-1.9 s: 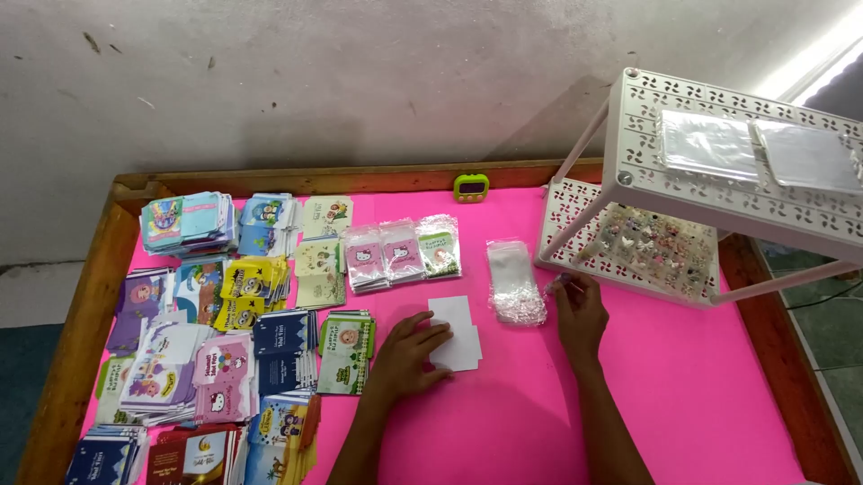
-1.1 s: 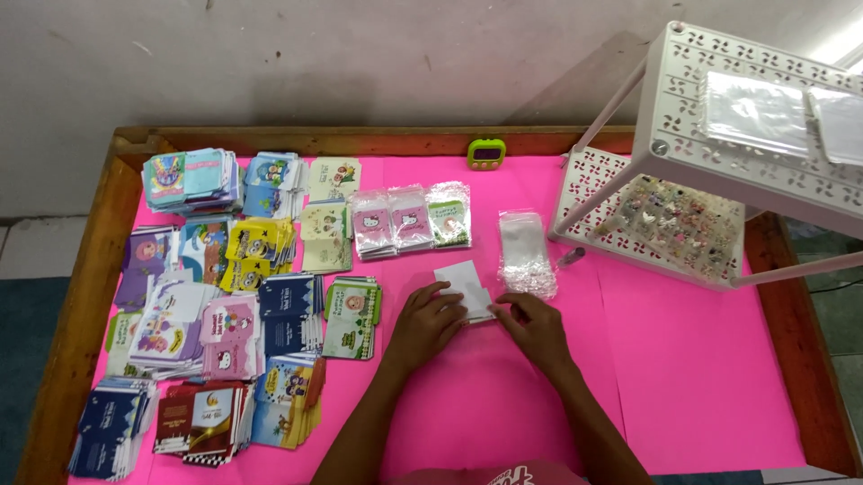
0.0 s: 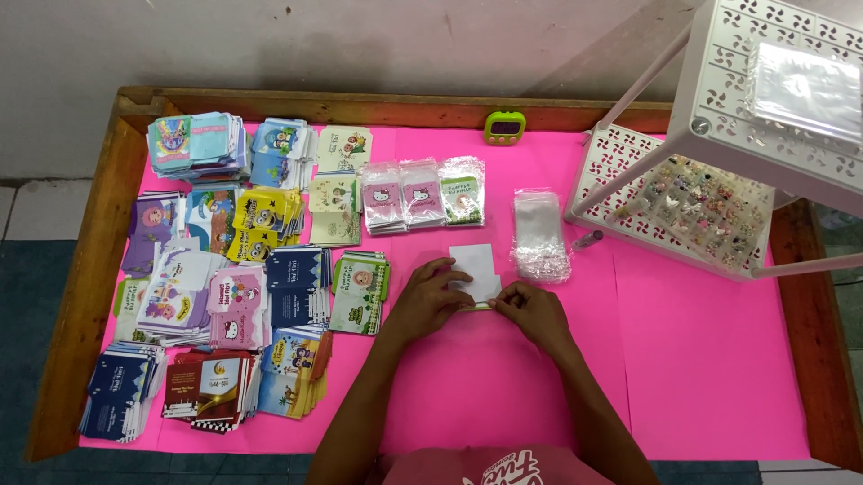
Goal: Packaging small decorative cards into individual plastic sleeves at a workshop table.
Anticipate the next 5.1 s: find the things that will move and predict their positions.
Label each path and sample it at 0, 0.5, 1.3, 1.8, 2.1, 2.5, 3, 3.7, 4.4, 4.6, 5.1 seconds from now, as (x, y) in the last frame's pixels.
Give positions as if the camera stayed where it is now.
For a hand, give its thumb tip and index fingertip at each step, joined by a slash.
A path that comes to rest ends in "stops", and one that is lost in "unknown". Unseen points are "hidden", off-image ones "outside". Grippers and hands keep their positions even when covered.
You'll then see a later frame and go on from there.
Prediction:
right hand: (494, 307)/(500, 305) (495, 302)/(503, 304) (494, 309)/(507, 309) (502, 312)/(514, 310) (501, 304)/(512, 305) (466, 319)/(478, 332) (483, 317)/(495, 329) (482, 316)/(489, 329) (507, 315)/(515, 329) (487, 316)/(491, 330) (483, 318)/(492, 332)

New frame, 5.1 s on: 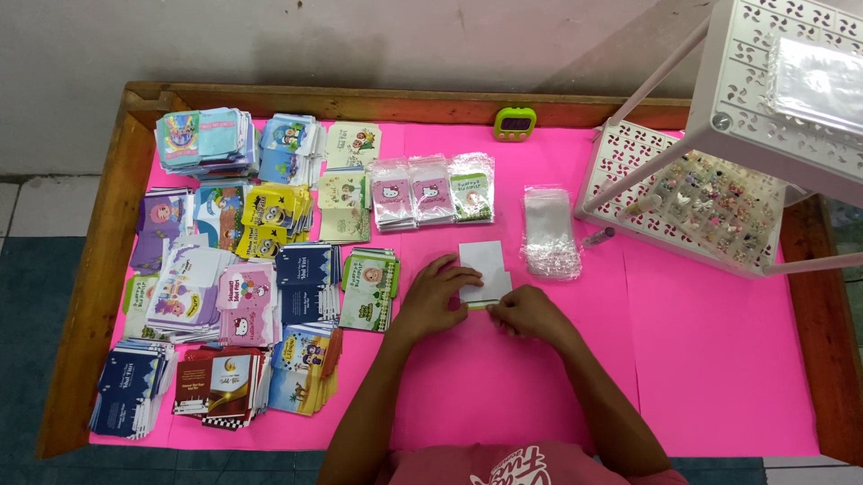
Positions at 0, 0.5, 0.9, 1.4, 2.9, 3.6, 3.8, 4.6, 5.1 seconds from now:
green and white cartoon card envelope: (484, 273) (481, 276) (476, 287) (476, 296) (467, 294) stops
left hand: (463, 308)/(480, 284) (476, 301)/(481, 285) (489, 313)/(476, 312) (481, 287)/(488, 273) (479, 290)/(486, 276) (476, 290)/(482, 276) (477, 292)/(482, 277) (478, 291)/(479, 289) (474, 296)/(478, 278)
right hand: (493, 313)/(501, 327) (505, 301)/(514, 302) (501, 296)/(511, 272) (499, 300)/(500, 279) (501, 299)/(495, 276) (512, 298)/(500, 279) (512, 297)/(500, 282) (480, 276)/(489, 289) (498, 280)/(505, 291)

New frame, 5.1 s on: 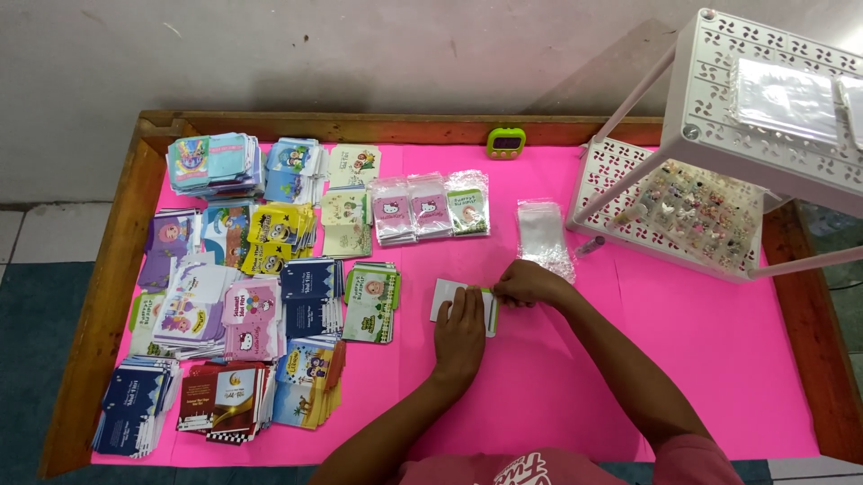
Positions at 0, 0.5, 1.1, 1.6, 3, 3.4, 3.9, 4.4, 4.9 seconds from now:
green and white cartoon card envelope: (464, 307) (466, 306) (466, 306) (464, 306) (465, 306) (467, 301) (482, 248) (488, 249) (489, 249)
left hand: (474, 309)/(478, 291) (477, 310)/(480, 290) (478, 313)/(480, 295) (475, 311)/(478, 300) (477, 313)/(480, 292) (485, 292)/(482, 279) (482, 283)/(446, 254) (487, 279)/(463, 261) (485, 280)/(467, 263)
right hand: (497, 293)/(504, 304) (492, 288)/(501, 300) (488, 290)/(496, 302) (478, 291)/(487, 300) (497, 303)/(500, 291) (492, 305)/(498, 296) (487, 278)/(490, 277) (491, 274)/(496, 279) (499, 268)/(504, 275)

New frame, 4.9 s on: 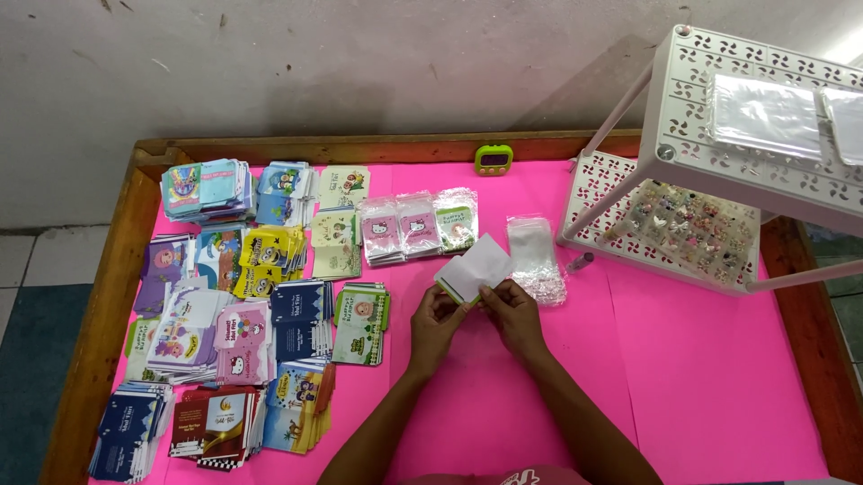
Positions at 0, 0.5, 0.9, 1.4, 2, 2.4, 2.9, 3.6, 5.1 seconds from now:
green and white cartoon card envelope: (473, 271) (472, 273) (484, 286) (480, 295) (477, 295) (479, 303) (479, 302) (477, 304) (464, 297)
left hand: (467, 303)/(451, 286) (462, 301)/(450, 287) (459, 303)/(454, 286) (468, 310)/(469, 307) (465, 312)/(469, 312) (462, 313)/(464, 310) (461, 310)/(462, 307) (459, 314)/(458, 311) (444, 306)/(446, 303)
right hand: (484, 289)/(489, 296) (494, 289)/(483, 291) (520, 284)/(504, 282) (485, 289)/(482, 295) (481, 291)/(484, 295) (474, 304)/(478, 302) (474, 302)/(479, 301) (487, 296)/(486, 301) (470, 315)/(481, 317)

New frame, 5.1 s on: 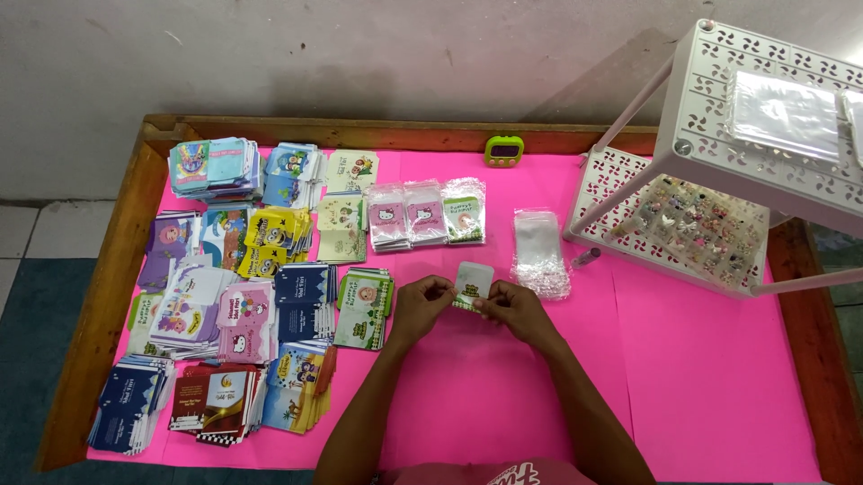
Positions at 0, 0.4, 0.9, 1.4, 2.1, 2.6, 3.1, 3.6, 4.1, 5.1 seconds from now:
green and white cartoon card envelope: (472, 287) (473, 291) (475, 295) (478, 295) (460, 315) (455, 320) (464, 302) (471, 312) (458, 316) (476, 285)
left hand: (452, 294)/(454, 292) (454, 298)/(457, 296) (456, 302)/(458, 301) (458, 303)/(461, 303) (470, 298)/(467, 288) (458, 293)/(458, 291) (451, 282)/(453, 281) (453, 284)/(458, 273) (449, 282)/(450, 284) (456, 284)/(455, 281)
right hand: (478, 305)/(488, 307) (481, 298)/(486, 302) (489, 286)/(490, 298) (493, 281)/(488, 288) (474, 304)/(467, 312) (472, 310)/(471, 319) (483, 299)/(471, 316) (478, 296)/(468, 297) (477, 309)/(474, 314) (469, 302)/(490, 269)

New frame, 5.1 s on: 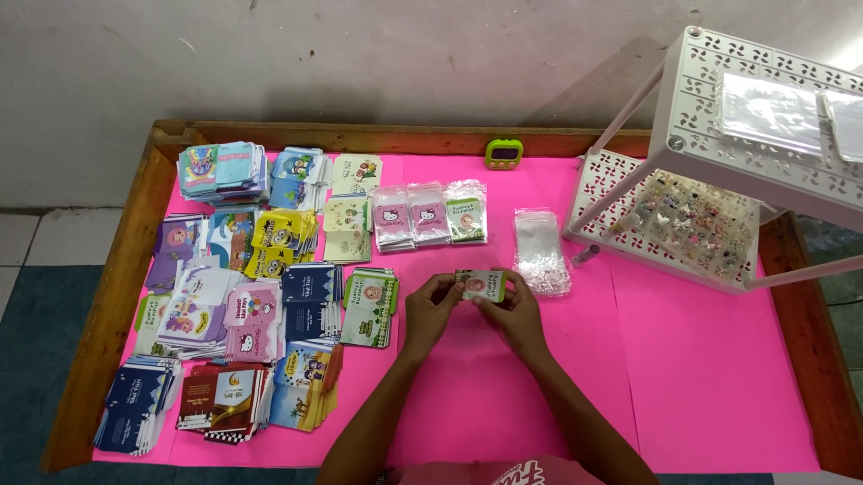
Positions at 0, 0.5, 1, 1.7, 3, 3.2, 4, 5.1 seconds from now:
green and white cartoon card envelope: (479, 286) (486, 282) (478, 297) (482, 309) (480, 310) (493, 295) (483, 306) (478, 284)
clear plastic sleeve: hidden hidden (537, 246) (536, 254) (435, 286) (436, 284) (463, 292) (479, 286)
left hand: (459, 284)/(458, 282) (468, 283)/(466, 283) (465, 296)/(459, 292) (467, 294)/(466, 295) (439, 274)/(431, 260) (437, 275)/(431, 262) (466, 290)/(460, 269) (469, 291)/(463, 282)
right hand: (472, 302)/(492, 270) (477, 297)/(500, 273) (535, 275)/(537, 265) (533, 269)/(534, 265) (484, 305)/(489, 295) (498, 295)/(506, 286) (492, 299)/(495, 291) (496, 301)/(498, 294)

